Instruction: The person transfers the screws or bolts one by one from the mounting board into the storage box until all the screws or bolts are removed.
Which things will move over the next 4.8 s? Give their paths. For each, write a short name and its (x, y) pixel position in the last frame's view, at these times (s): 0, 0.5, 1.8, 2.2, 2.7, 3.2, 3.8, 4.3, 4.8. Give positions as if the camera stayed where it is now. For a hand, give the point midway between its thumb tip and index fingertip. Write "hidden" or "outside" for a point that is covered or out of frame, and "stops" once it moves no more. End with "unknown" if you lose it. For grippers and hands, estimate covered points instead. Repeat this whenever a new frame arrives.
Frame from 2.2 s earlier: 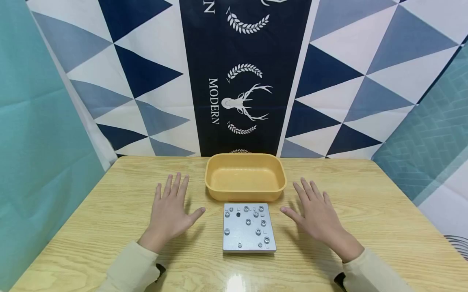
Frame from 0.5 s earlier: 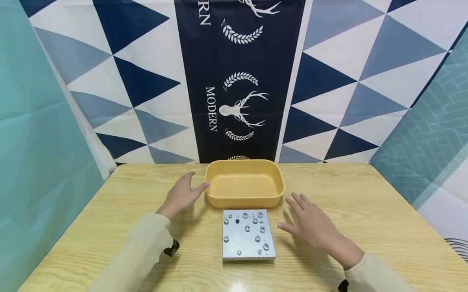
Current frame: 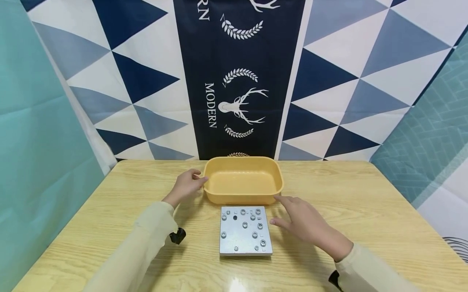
right hand: (281, 207) (279, 209) (273, 209) (272, 211) (269, 210) (264, 209) (262, 213) stops

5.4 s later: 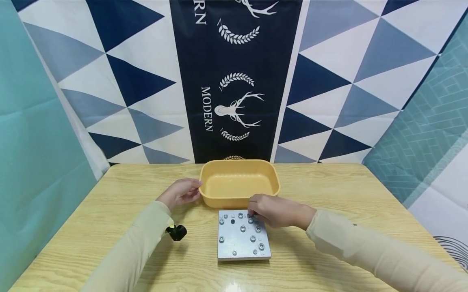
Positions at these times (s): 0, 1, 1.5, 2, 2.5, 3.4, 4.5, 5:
silver socket-head bolt: (254, 214) (255, 213) (255, 212) (256, 209) (258, 201) (254, 183) (237, 161) (232, 165)
right hand: (261, 216) (261, 211) (262, 209) (263, 206) (264, 199) (260, 182) (244, 160) (238, 163)

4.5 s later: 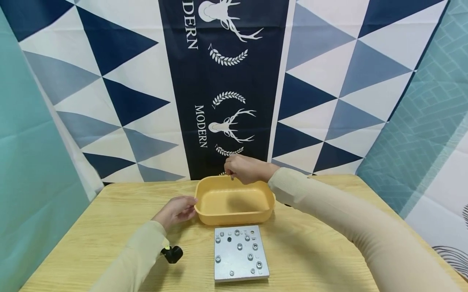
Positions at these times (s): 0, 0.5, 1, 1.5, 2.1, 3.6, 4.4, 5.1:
silver socket-head bolt: (232, 177) (226, 180) (226, 186) (232, 193) stops
right hand: (238, 175) (233, 178) (235, 182) (235, 184) (245, 204) (262, 246) stops

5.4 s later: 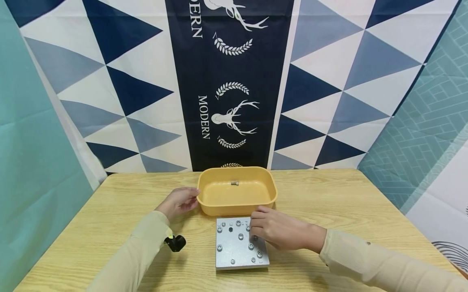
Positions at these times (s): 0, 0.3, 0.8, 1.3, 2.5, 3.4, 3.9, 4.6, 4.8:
silver socket-head bolt: (255, 237) (255, 236) (257, 234) (260, 224) (252, 200) (243, 186) (237, 180) (233, 175) (231, 174)
right hand: (263, 235) (263, 233) (265, 229) (265, 222) (261, 199) (251, 185) (244, 178) (239, 173) (237, 173)

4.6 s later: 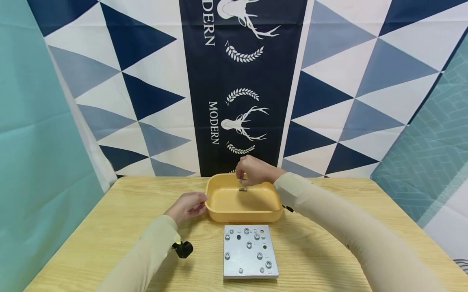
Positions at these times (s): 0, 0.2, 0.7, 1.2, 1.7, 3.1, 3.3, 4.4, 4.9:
silver socket-head bolt: (242, 181) (240, 181) (236, 191) stops
right hand: (248, 179) (245, 179) (243, 179) (246, 181) (253, 196) (269, 246) (270, 253) (275, 269) (276, 269)

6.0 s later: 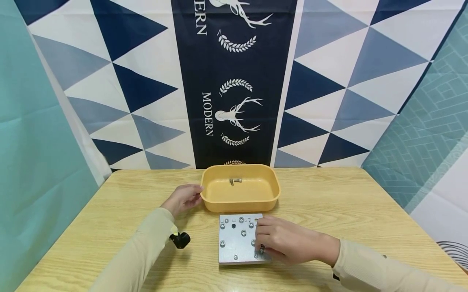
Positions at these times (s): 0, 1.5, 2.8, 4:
silver socket-head bolt: (262, 249) (262, 238) (265, 205) (258, 178)
right hand: (269, 250) (270, 234) (271, 205) (264, 180)

